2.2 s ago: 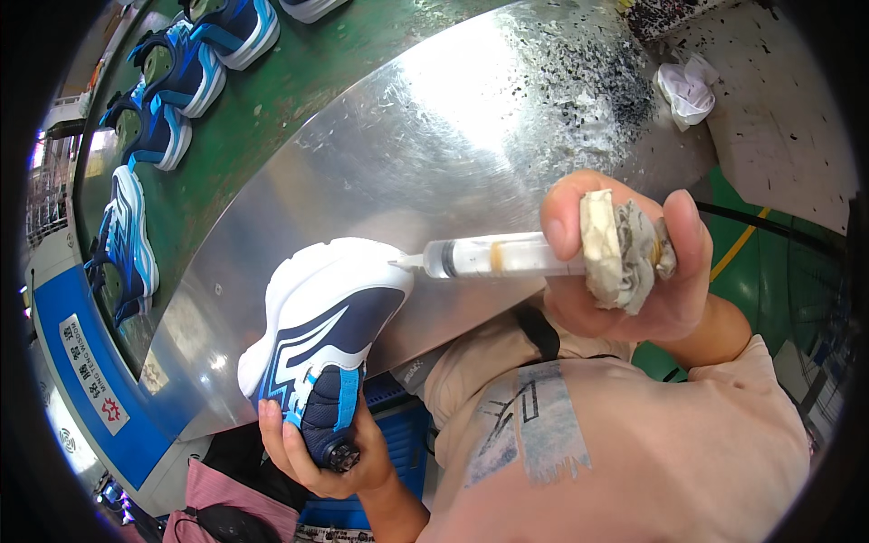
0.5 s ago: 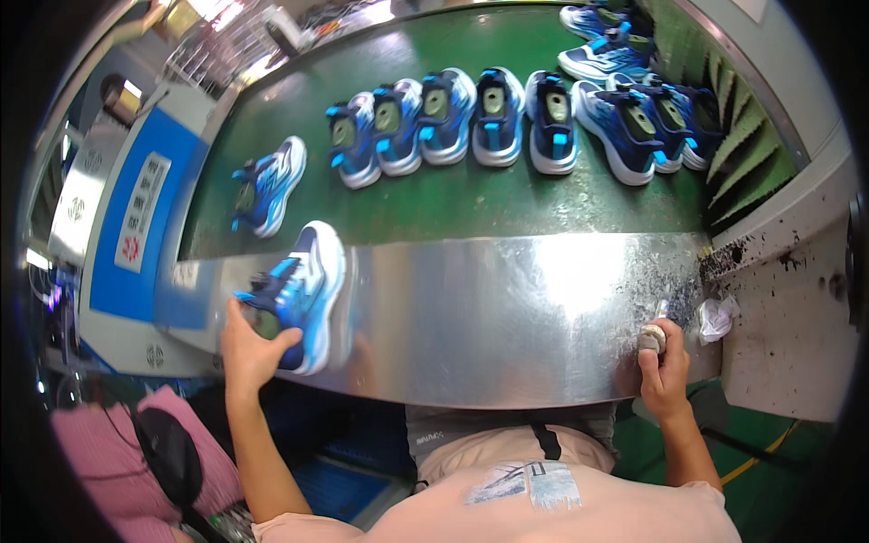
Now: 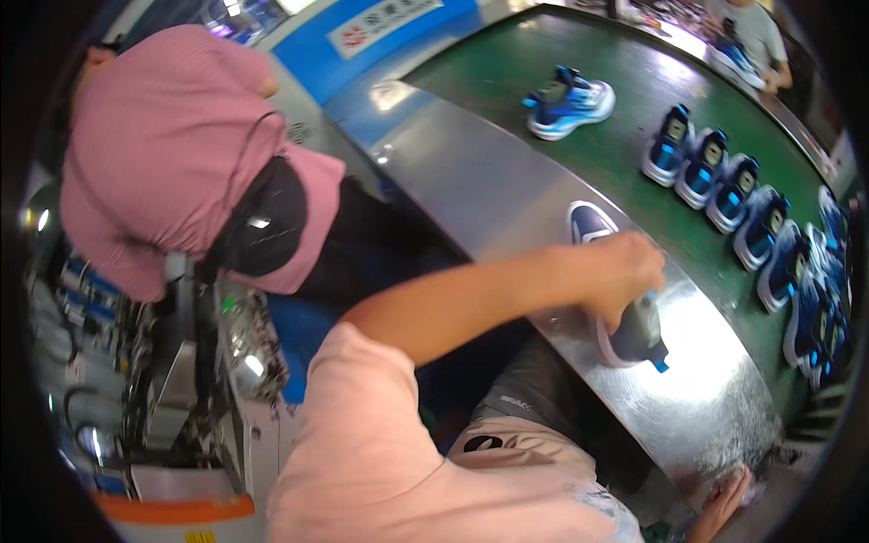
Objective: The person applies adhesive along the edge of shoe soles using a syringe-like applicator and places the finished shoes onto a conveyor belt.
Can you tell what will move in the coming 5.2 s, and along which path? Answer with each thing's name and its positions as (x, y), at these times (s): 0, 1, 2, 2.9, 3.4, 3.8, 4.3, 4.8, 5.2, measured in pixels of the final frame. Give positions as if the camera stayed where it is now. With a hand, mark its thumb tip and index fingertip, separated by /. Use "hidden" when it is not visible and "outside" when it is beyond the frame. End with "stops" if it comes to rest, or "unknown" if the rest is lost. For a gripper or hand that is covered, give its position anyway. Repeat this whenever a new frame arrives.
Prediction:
glue syringe with taped plunger: (728, 414) (655, 285) (706, 457) (726, 452) (742, 462) (722, 476) (702, 363) (690, 398) (711, 462)
blue and white sneaker: (618, 292) (641, 384) (680, 400) (737, 415) (745, 434) (723, 436) (663, 389) (606, 396) (628, 404)
left hand: (611, 326)/(652, 302) (643, 443)/(655, 433) (631, 442)/(649, 417) (676, 412)/(729, 379) (720, 422)/(745, 373) (733, 413)/(736, 375) (654, 397)/(677, 388) (587, 429)/(594, 428) (593, 424)/(606, 409)
right hand: (752, 459)/(757, 444) (713, 230)/(665, 283) (760, 484)/(700, 465) (745, 481)/(716, 453) (750, 502)/(725, 462) (711, 520)/(712, 480) (743, 364)/(719, 360) (755, 397)/(702, 408) (768, 483)/(712, 472)

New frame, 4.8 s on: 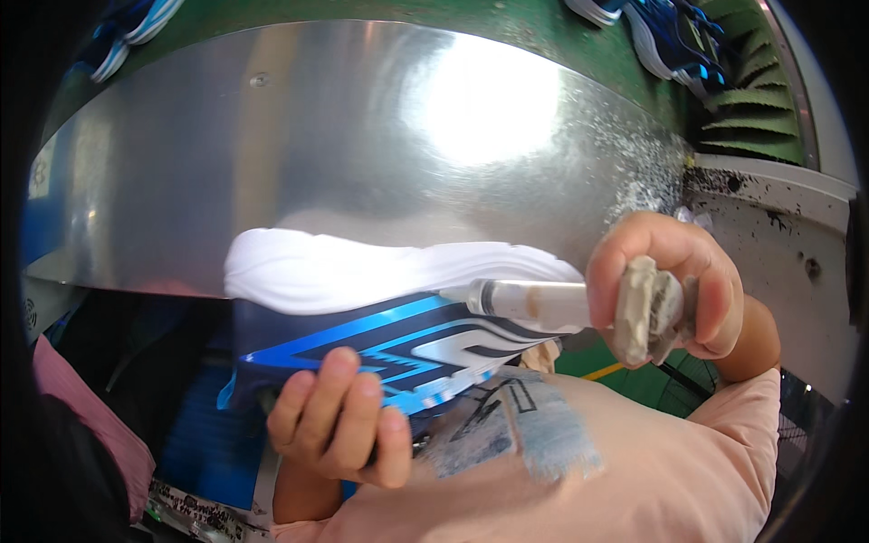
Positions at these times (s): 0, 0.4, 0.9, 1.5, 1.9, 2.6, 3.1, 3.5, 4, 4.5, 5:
glue syringe with taped plunger: (550, 303) (647, 313) (671, 292) (638, 275) (711, 201) (653, 221) (628, 236) (634, 239) (674, 220) (681, 237) (590, 74)
blue and white sneaker: (387, 319) (393, 316) (415, 270) (429, 175) outside hidden outside outside outside outside hidden
blue and white sneaker: (139, 20) (139, 20) (139, 20) (139, 20) (139, 20) (139, 20) (139, 20) (139, 20) hidden (374, 169) (401, 239)
left hand: (403, 381)/(400, 413) (404, 375)/(388, 389) (418, 325)/(429, 292) (442, 214)/(412, 82) outside unknown
right hand: (753, 287)/(591, 288) (760, 318)/(653, 315) (741, 317)/(663, 296) (686, 379)/(633, 296) (723, 291)/(693, 223) (621, 257)/(646, 225) (605, 278)/(623, 249) (609, 266)/(627, 239) (659, 244)/(667, 220) (690, 249)/(677, 234) (799, 78)/(681, 50)

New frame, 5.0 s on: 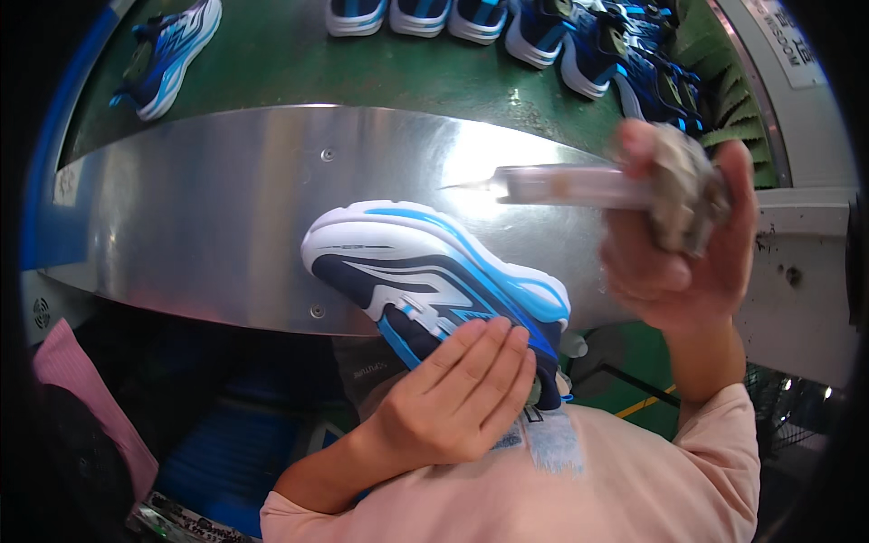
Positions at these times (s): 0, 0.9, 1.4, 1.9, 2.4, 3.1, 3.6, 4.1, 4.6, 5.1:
glue syringe with taped plunger: (577, 186) (333, 196) (477, 227) (578, 314) (613, 315) (633, 299) (653, 299) (641, 338) (565, 215) (542, 293)
blue and white sneaker: (441, 292) (431, 288) (427, 284) (438, 299) (473, 304) (513, 261) (533, 283) (540, 297) (496, 303) (436, 324)
left hand: (502, 374)/(520, 359) (509, 387)/(514, 361) (505, 386)/(518, 363) (499, 385)/(506, 366) (510, 369)/(515, 326) (548, 297)/(568, 221) (589, 259)/(565, 249) (613, 238)/(564, 246) (510, 354)/(547, 292) (461, 379)/(468, 383)
right hand: (716, 151)/(626, 168) (374, 28)/(331, 168) (635, 158)/(507, 212) (697, 318)/(583, 313) (703, 306)/(630, 314) (675, 312)/(614, 303) (691, 332)/(628, 305) (664, 384)/(624, 343) (602, 185)/(589, 213) (648, 236)/(555, 284)

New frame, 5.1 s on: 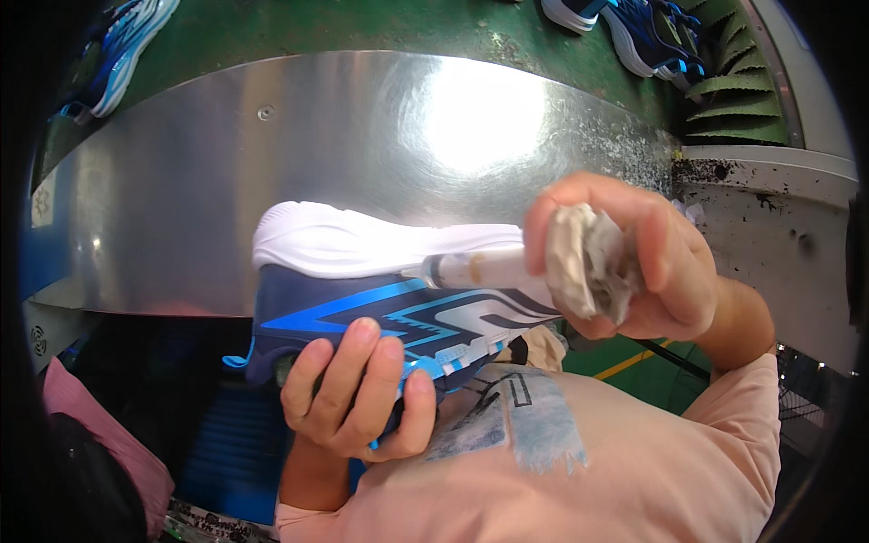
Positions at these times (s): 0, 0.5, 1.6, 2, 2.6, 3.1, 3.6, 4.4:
glue syringe with taped plunger: (500, 269) (637, 295) (653, 261) (627, 260) (654, 212) (644, 212) (642, 199) (681, 223)
blue and white sneaker: (387, 299) (413, 309) (440, 229) (437, 156) outside outside stops
blue and white sneaker: (119, 54) (119, 54) (119, 54) (119, 54) (119, 54) (119, 54) (101, 97) (403, 211)
left hand: (417, 367)/(422, 376) (412, 358)/(408, 376) (417, 259)/(461, 154) (485, 184)/(457, 71) unknown
right hand: (674, 178)/(525, 249) (755, 295)/(640, 295) (717, 308)/(638, 275) (675, 366)/(630, 289) (639, 250)/(643, 216) (619, 242)/(632, 212) (612, 246)/(635, 216) (706, 235)/(689, 220)

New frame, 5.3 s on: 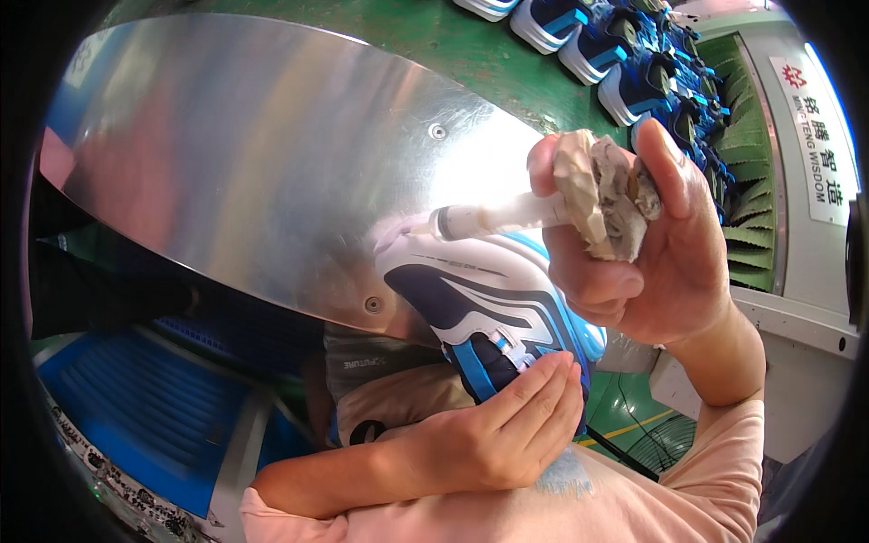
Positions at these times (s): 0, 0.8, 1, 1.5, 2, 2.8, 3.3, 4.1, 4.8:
glue syringe with taped plunger: (513, 214) (642, 324) (643, 356) (643, 363) (641, 361) (673, 358) (635, 324) (648, 377) (659, 376)
blue and white sneaker: (496, 310) (508, 312) (551, 328) (620, 345) (641, 333) (667, 350) (674, 363) (566, 376) (642, 359)
left hand: (553, 413)/(562, 389) (545, 409)/(557, 392) (552, 398)/(562, 385) (563, 385)/(580, 361) (582, 369)/(605, 324) (637, 331)/(631, 307) (613, 375)/(654, 337) (503, 426)/(517, 437) (547, 399)/(590, 395)
right hand: (652, 84)/(528, 183) (739, 340)/(641, 314) (719, 374)/(643, 350) (704, 364)/(650, 363) (684, 375)/(637, 364) (687, 382)/(653, 355) (660, 325)/(659, 320) (720, 377)/(649, 375) (699, 387)/(655, 380)

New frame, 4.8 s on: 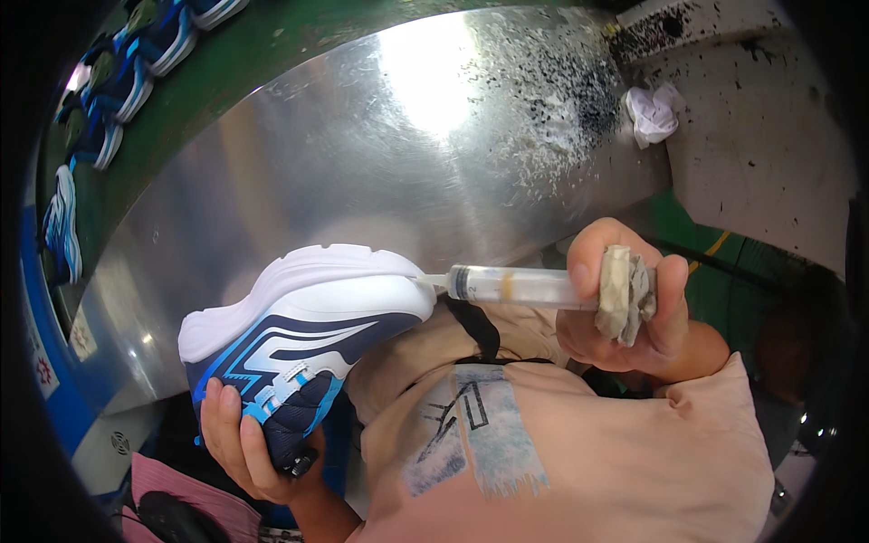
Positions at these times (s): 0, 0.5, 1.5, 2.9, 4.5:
glue syringe with taped plunger: (527, 286) (488, 243) (545, 130) (622, 228) (647, 200)
blue and white sneaker: (299, 346) (306, 267) hidden (67, 191) (67, 191)
crumpled white cloth: (653, 114) (653, 114) (653, 114) hidden (636, 119)
left hand: (308, 400)/(247, 419) (252, 336)/(198, 271) unknown
right hand: (693, 256)/(544, 285) (622, 313)/(499, 260) (533, 195)/(531, 142) (595, 267)/(602, 245) (651, 221)/(638, 206)

